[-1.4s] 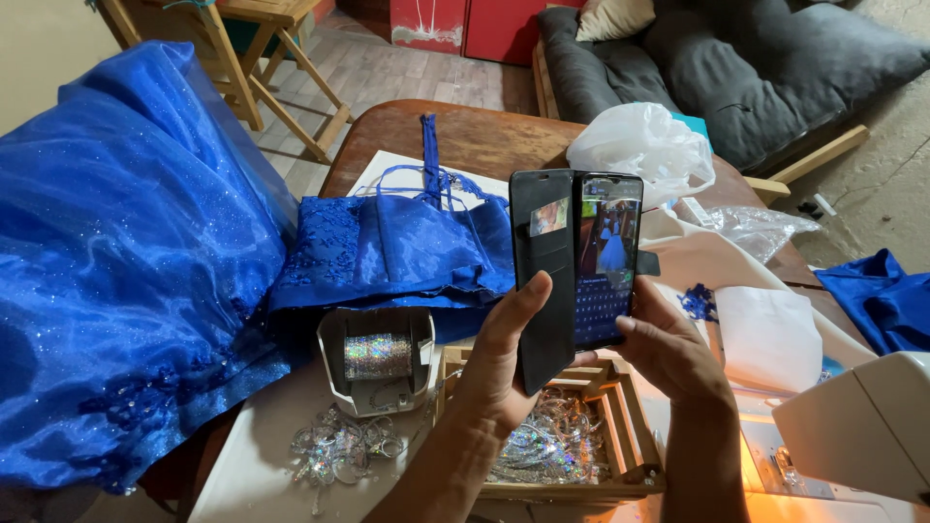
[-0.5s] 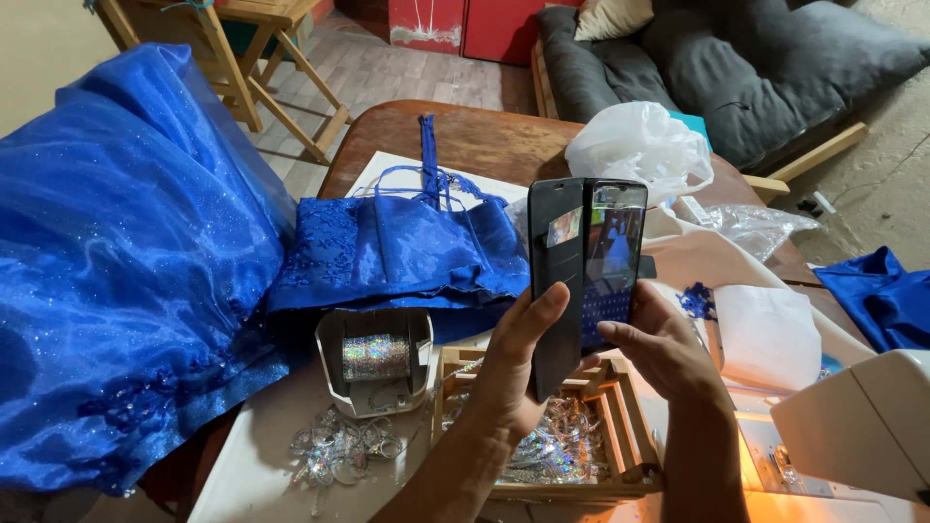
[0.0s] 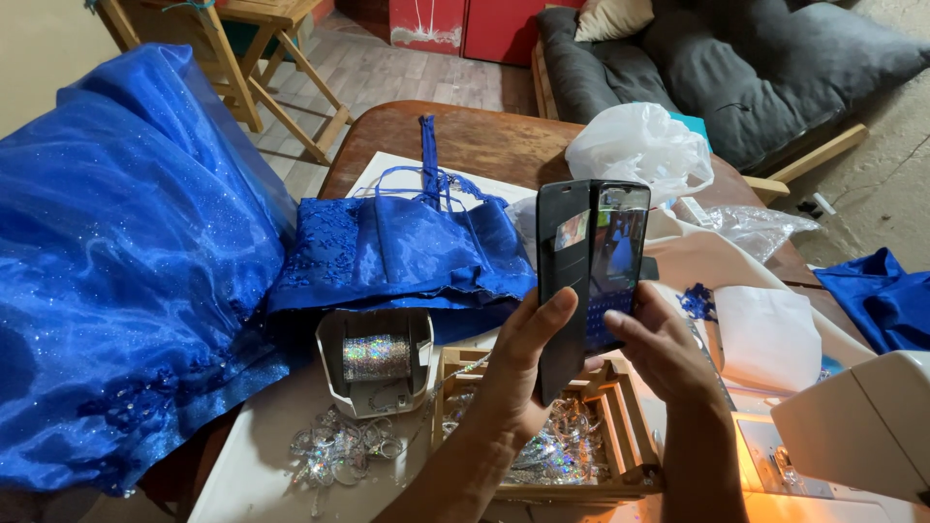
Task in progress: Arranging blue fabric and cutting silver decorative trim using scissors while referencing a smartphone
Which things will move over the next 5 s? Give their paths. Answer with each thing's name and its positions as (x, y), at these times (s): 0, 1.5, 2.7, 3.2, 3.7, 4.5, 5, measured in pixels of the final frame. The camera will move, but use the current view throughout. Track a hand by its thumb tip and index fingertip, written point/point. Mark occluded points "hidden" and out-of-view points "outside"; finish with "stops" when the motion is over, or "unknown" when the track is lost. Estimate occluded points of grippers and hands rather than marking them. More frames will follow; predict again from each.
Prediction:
smartphone in black flip case: (596, 279) (581, 273) (583, 274) (577, 271) (589, 277) stops
left hand: (570, 298)/(581, 278) (537, 280)/(574, 265) (544, 283)/(577, 278) (534, 278)/(572, 271) (550, 287)/(585, 276) stops

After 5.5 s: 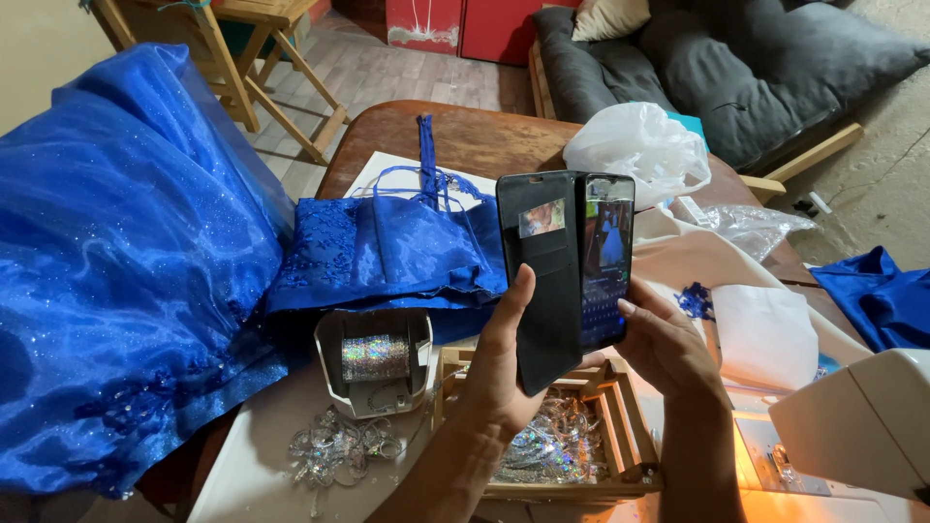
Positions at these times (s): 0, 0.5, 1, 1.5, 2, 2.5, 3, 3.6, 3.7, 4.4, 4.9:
left hand: (526, 273)/(562, 251) (552, 287)/(584, 279) (534, 276)/(572, 262) (527, 274)/(567, 261) (534, 277)/(576, 266) (553, 287)/(586, 278) (532, 276)/(578, 267) (526, 271)/(567, 254) (531, 274)/(574, 262) stops
right hand: (621, 306)/(593, 276) (611, 311)/(594, 283) (614, 313)/(591, 275) (612, 323)/(590, 275) (623, 308)/(594, 275) (601, 320)/(594, 285) (608, 330)/(590, 274) (625, 306)/(596, 278) (626, 299)/(599, 282) (613, 310)/(594, 278) (623, 298)/(597, 281)

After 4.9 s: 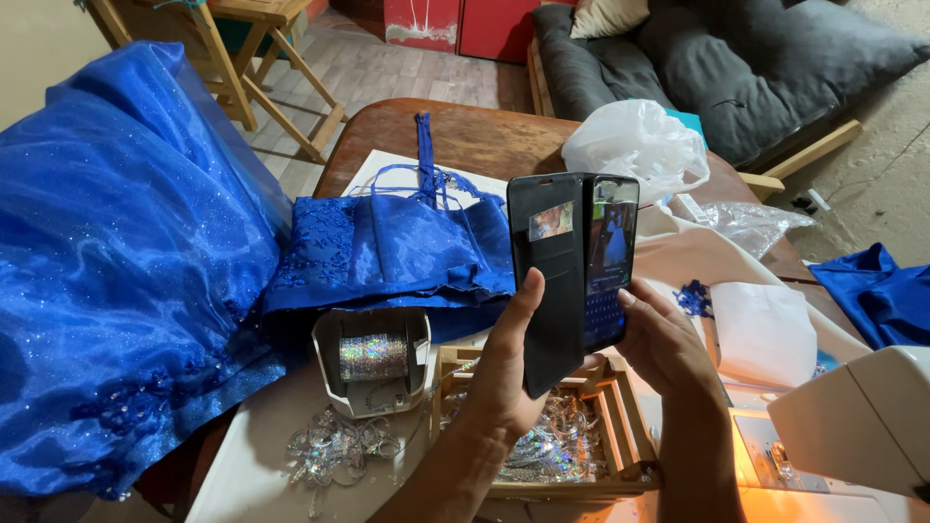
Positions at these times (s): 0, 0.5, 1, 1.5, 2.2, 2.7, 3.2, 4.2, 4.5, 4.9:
smartphone in black flip case: (580, 272) (585, 276) (579, 270) (581, 271) (588, 274) (599, 257) (591, 260) (624, 295) stops
left hand: (534, 276)/(572, 266) (545, 283)/(583, 274) (530, 273)/(569, 264) (535, 273)/(573, 260) (542, 279)/(585, 272) (531, 283)/(572, 255) (616, 363)/(616, 328) outside outside outside
right hand: (622, 296)/(595, 280) (605, 318)/(590, 285) (630, 287)/(604, 289) (635, 284)/(605, 288) (634, 281)/(607, 288) (701, 285)/(606, 271) (628, 300)/(626, 256) (636, 310)/(637, 287) (622, 314)/(614, 290) outside

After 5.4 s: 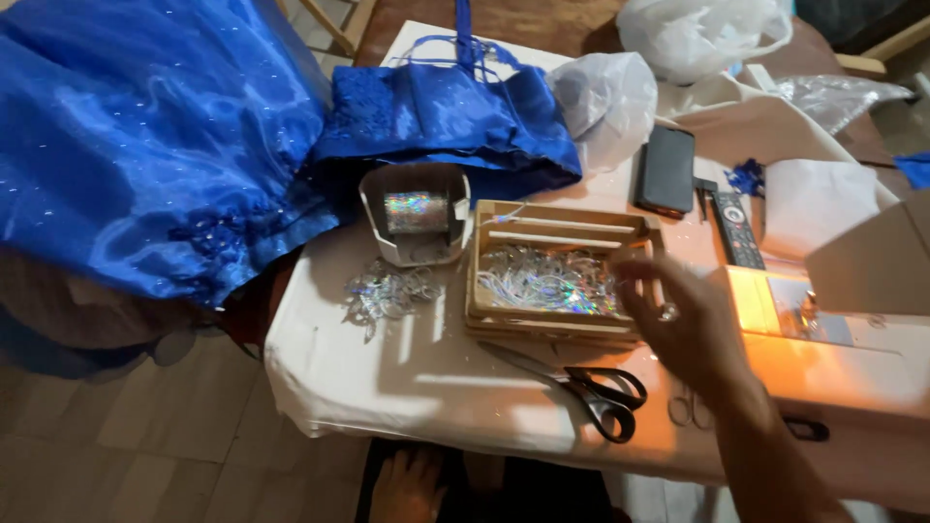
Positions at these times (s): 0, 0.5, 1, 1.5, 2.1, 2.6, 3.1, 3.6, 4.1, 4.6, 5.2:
large black-handled scissors: (568, 382) (568, 382) (568, 382) (568, 382) (568, 382) (568, 382) (568, 382) (568, 382) (568, 382) (568, 382) (601, 419)
silver sequin trim strand: (504, 216) (506, 223) (508, 223) (514, 219) (559, 232) (579, 315) (575, 310) (575, 308) (575, 310) (488, 303) (492, 300)
right hand: (620, 288)/(617, 272) (540, 202)/(527, 200) (539, 233)/(522, 234) (534, 228)/(522, 235) (618, 223)/(608, 219) (705, 321)/(697, 316) (697, 326)/(713, 312) (695, 327)/(723, 312) (690, 325)/(726, 313) (686, 365)/(692, 349) (630, 465)/(630, 445)

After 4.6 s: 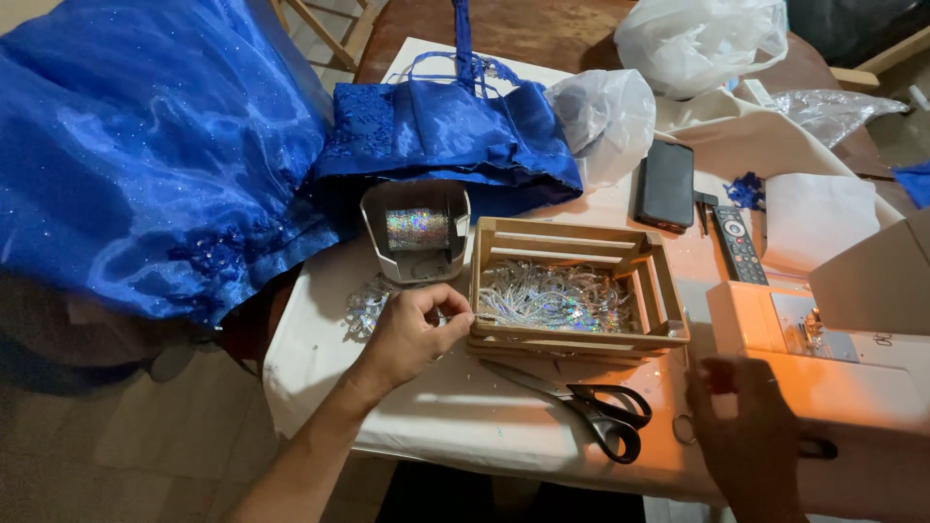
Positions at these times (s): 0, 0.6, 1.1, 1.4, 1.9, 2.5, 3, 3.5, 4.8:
large black-handled scissors: (568, 400) (603, 437) (538, 415) (526, 371) (528, 364) (606, 317) (750, 313) (746, 314) (537, 372)
silver sequin trim strand: (487, 320) (491, 317) (519, 306) (524, 309) (520, 303) (540, 342) (587, 323) (580, 323) (530, 311)
left hand: (470, 318)/(468, 324) (478, 311)/(475, 320) (511, 302)/(512, 309) (516, 310)/(516, 313) (514, 309)/(514, 316) (531, 346)/(536, 348) (489, 320)/(493, 322) (472, 315)/(471, 321) (525, 315)/(523, 319)
right hand: (689, 382)/(695, 365) (633, 484)/(632, 464) (572, 483)/(517, 454) (530, 422)/(500, 423) (517, 411)/(519, 426) (548, 353)/(564, 341) (685, 339)/(718, 337) (692, 341)/(714, 336) (529, 419)/(524, 447)

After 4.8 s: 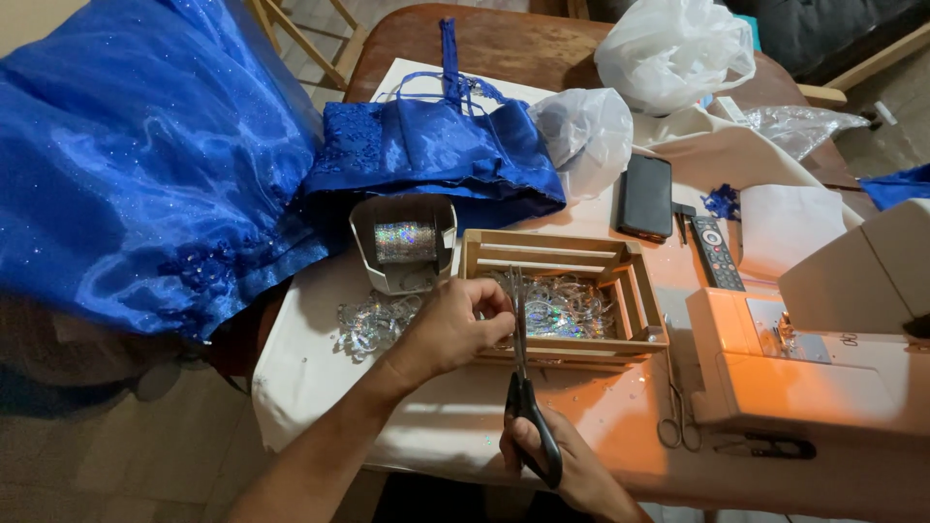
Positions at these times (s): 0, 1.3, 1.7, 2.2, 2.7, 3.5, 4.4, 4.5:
large black-handled scissors: (522, 378) (692, 321) (739, 320) (726, 318) (529, 454) (506, 378) (665, 323) (706, 321)
silver sequin trim strand: (514, 318) (559, 337) (566, 332) (561, 334) (495, 311) (494, 317) (544, 342) (556, 338)
left hand: (509, 323)/(508, 326) (485, 339)/(490, 344) (460, 322)/(460, 332) (455, 325)/(457, 331) (486, 314)/(489, 318) (487, 325)/(490, 328) (488, 349)/(494, 352) (475, 340)/(481, 344)
right hand: (515, 424)/(511, 453) (629, 345)/(648, 342) (681, 346)/(712, 346) (674, 342)/(702, 344) (541, 498)/(522, 505) (499, 419)/(505, 461) (594, 353)/(619, 347) (637, 347)/(660, 343)

